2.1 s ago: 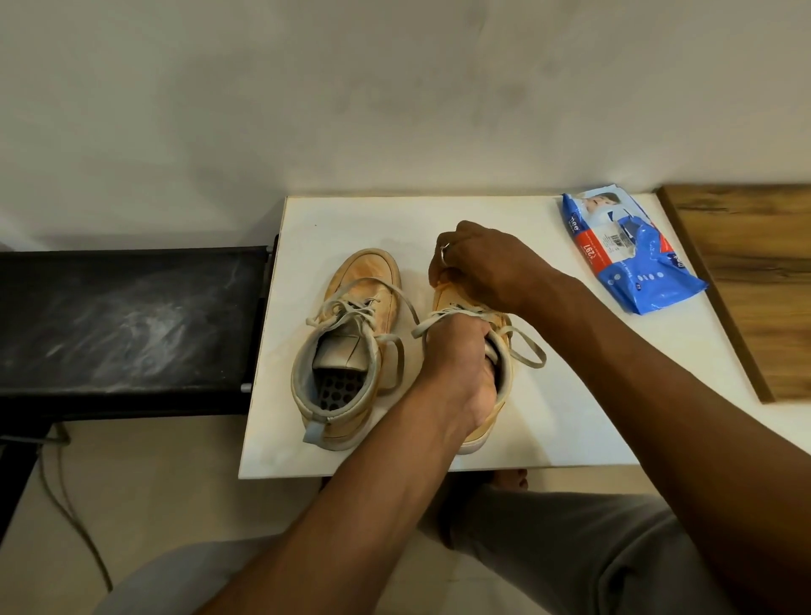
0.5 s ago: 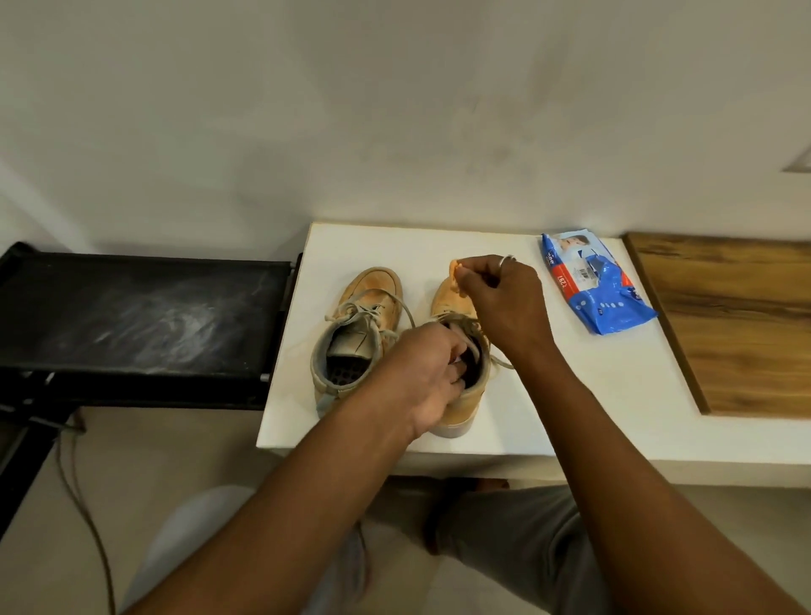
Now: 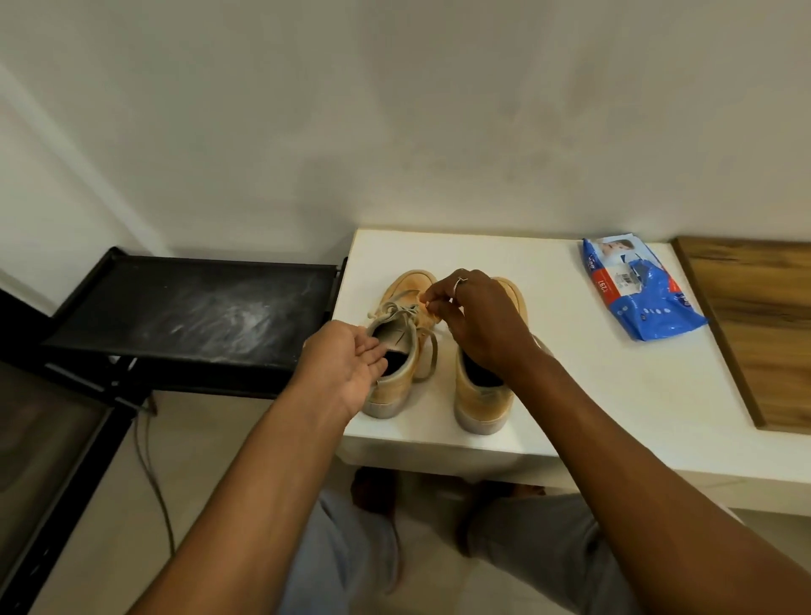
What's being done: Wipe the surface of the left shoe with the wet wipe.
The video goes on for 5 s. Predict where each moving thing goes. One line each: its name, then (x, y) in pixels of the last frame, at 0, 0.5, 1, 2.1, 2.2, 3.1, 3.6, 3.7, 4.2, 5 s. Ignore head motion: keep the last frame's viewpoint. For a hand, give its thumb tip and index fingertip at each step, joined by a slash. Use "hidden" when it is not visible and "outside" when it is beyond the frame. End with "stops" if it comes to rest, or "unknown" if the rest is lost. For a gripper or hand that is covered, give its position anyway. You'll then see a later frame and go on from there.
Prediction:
tan lace-up sneaker: (400, 337) (397, 340) (403, 329) (382, 300) (380, 298) (390, 308) (395, 330) (394, 339) stops
small orange-stained wet wipe: (428, 308) (404, 335) (400, 337) (440, 263) (440, 260) (427, 276) (425, 291) (419, 298) (400, 305) (402, 305)
left hand: (364, 349)/(366, 341) (377, 342)/(383, 328) (382, 294)/(395, 303) (397, 325)/(390, 299) (398, 324)/(392, 295) (403, 320)/(400, 300) (394, 330)/(388, 327) (391, 330)/(385, 330) (383, 327)/(391, 323) (356, 327)/(378, 331)
right hand: (435, 304)/(424, 301) (411, 336)/(398, 331) (407, 336)/(393, 329) (448, 263)/(445, 258) (446, 261)/(444, 258) (432, 275)/(434, 274) (429, 287)/(425, 286) (422, 293)/(418, 291) (405, 306)/(403, 303) (408, 299)/(404, 300)

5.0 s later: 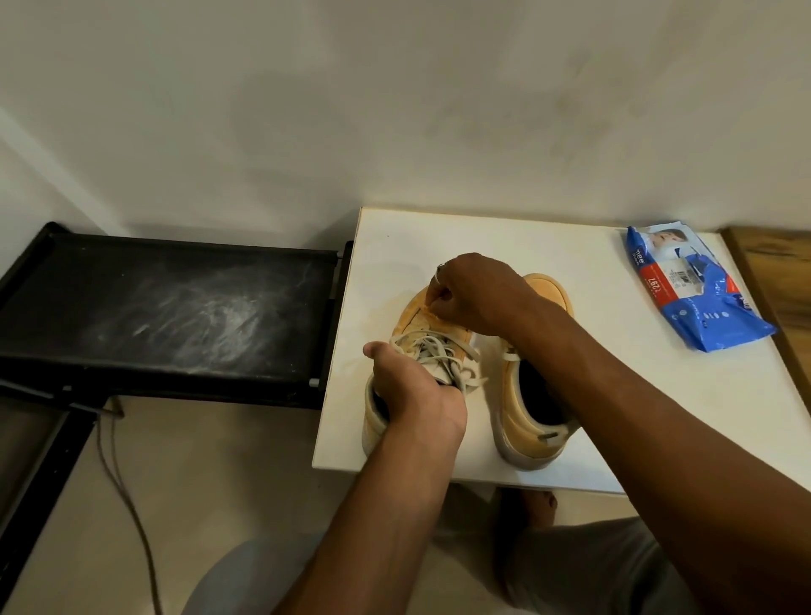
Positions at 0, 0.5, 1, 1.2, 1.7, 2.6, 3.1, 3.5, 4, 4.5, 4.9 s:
small orange-stained wet wipe: (428, 308) (451, 302) (439, 318) (450, 300) (444, 297) (434, 302) (429, 319) (431, 324) (419, 314) (432, 305) (432, 308)
right hand: (436, 301)/(430, 302) (458, 302)/(457, 302) (442, 313)/(445, 310) (457, 294)/(457, 296) (451, 287)/(452, 292) (438, 292)/(434, 293) (440, 314)/(434, 321) (440, 322)/(438, 323) (427, 305)/(423, 306) (440, 295)/(439, 296) (453, 282)/(451, 284)

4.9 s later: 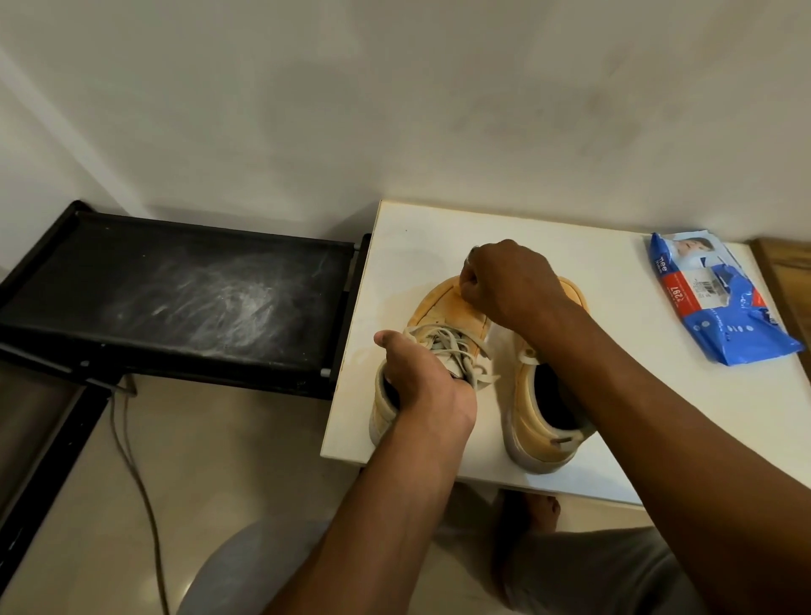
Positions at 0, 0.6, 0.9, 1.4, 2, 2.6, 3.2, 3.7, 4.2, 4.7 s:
tan lace-up sneaker: (433, 345) (433, 345) (434, 343) (432, 343) (429, 342) (430, 340) (430, 343) (433, 342) (398, 317) (397, 317)
small orange-stained wet wipe: (448, 305) (447, 310) (472, 283) (466, 310) (462, 302) (460, 289) (435, 303) (460, 286) (472, 262) (457, 262)
left hand: (390, 330)/(419, 332) (390, 328)/(417, 330) (385, 329)/(414, 329) (383, 329)/(415, 330) (384, 327)/(409, 336) (383, 325)/(412, 328) (392, 327)/(421, 326) (387, 328)/(416, 332) (427, 297)/(416, 306) (440, 308)/(420, 315)
right hand: (471, 280)/(468, 281) (455, 301)/(448, 301) (478, 273)/(472, 279) (470, 310)/(474, 310) (470, 300)/(471, 302) (473, 286)/(470, 290) (442, 296)/(435, 296) (477, 283)/(475, 288) (475, 258)/(475, 264) (467, 255)/(458, 251)

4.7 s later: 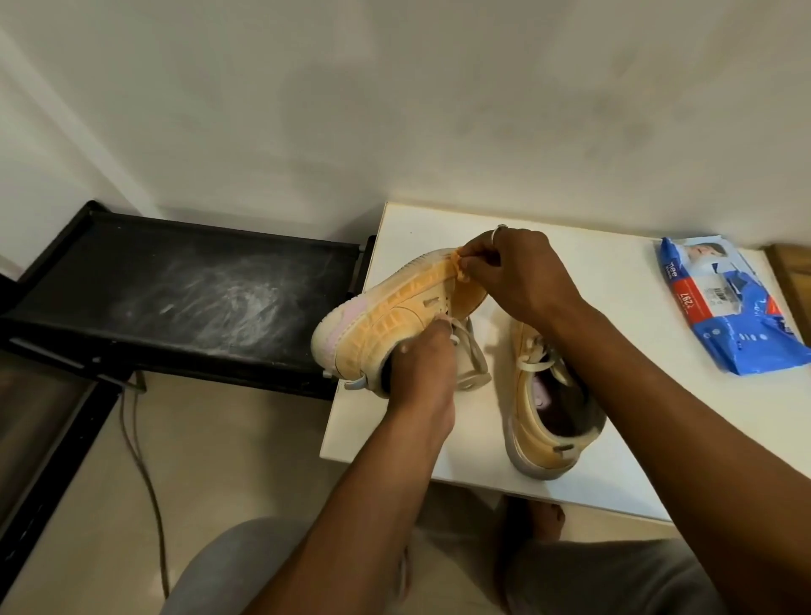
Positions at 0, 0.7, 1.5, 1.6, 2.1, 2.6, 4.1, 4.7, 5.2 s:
small orange-stained wet wipe: (459, 265) (414, 298) (412, 309) (430, 291) (438, 291) (412, 310) (429, 297) (425, 299) (440, 288)
left hand: (440, 311)/(420, 318) (445, 323)/(437, 334) (451, 317)/(413, 344) (437, 323)/(414, 348) (450, 320)/(420, 341) (449, 353)/(428, 361) (426, 326)/(422, 354) (462, 321)/(461, 344) (453, 323)/(426, 336)
right hand: (469, 258)/(460, 254) (431, 295)/(414, 292) (429, 305)/(413, 303) (445, 289)/(429, 287) (450, 286)/(434, 284) (432, 307)/(412, 302) (446, 293)/(427, 290) (438, 296)/(423, 291) (451, 285)/(436, 283)

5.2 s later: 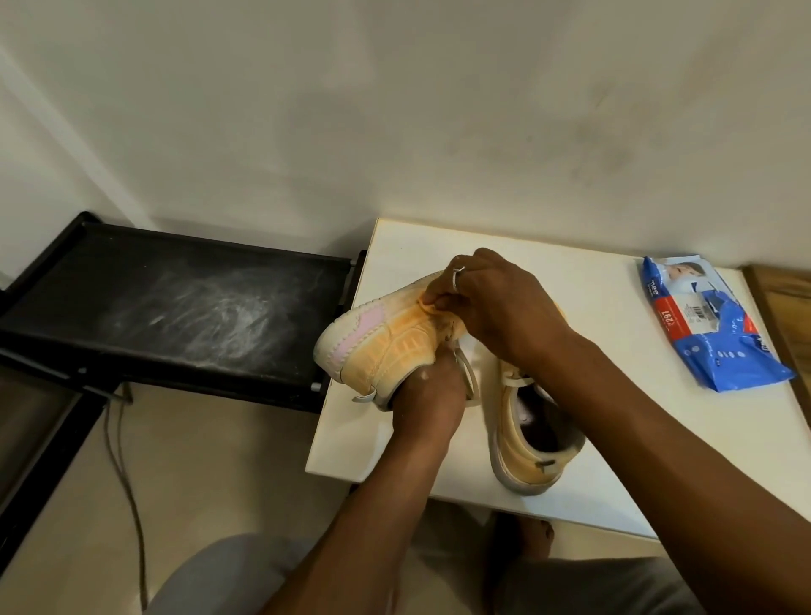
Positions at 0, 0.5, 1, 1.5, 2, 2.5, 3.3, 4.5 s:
small orange-stained wet wipe: (427, 304) (422, 310) (456, 291) (428, 304) (435, 291) (477, 277) (457, 272) (414, 307)
left hand: (439, 339)/(414, 352) (407, 354)/(410, 396) (445, 340)/(421, 361) (432, 332)/(409, 351) (437, 334)/(404, 347) (441, 336)/(419, 341) (438, 336)/(434, 342) (434, 334)/(437, 337)
right hand: (438, 302)/(423, 300) (436, 306)/(419, 303) (472, 289)/(455, 287) (440, 302)/(426, 297) (445, 290)/(434, 288) (491, 275)/(476, 277) (471, 273)/(460, 268) (423, 304)/(414, 307)

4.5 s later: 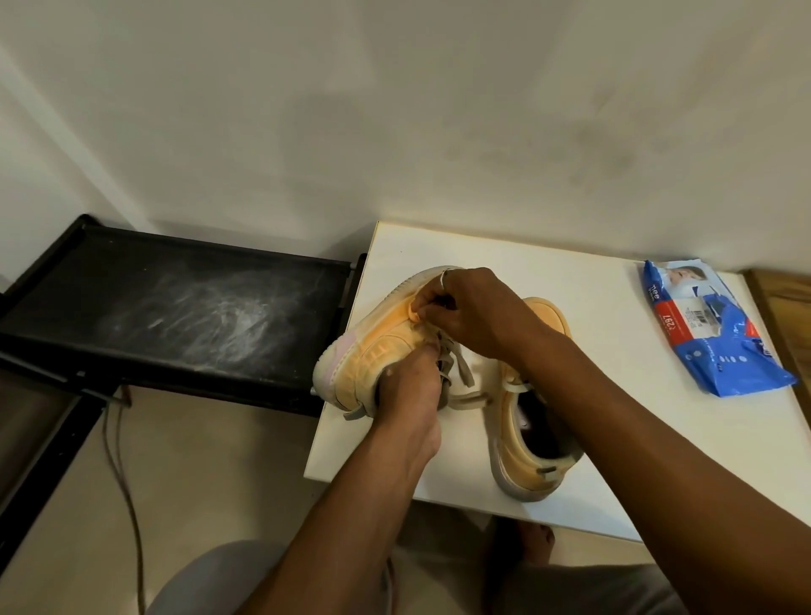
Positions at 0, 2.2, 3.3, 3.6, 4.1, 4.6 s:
small orange-stained wet wipe: (413, 311) (423, 311) (406, 326) (409, 328) (412, 325) (403, 342)
left hand: (433, 338)/(436, 341) (439, 347)/(424, 359) (452, 355)/(440, 366) (451, 346)/(429, 365) (452, 355)/(432, 369) (434, 371)/(422, 331)
right hand: (422, 308)/(413, 311) (440, 304)/(421, 307) (424, 317)/(402, 320) (425, 321)/(404, 322) (423, 317)/(409, 319) (409, 339)/(397, 336)

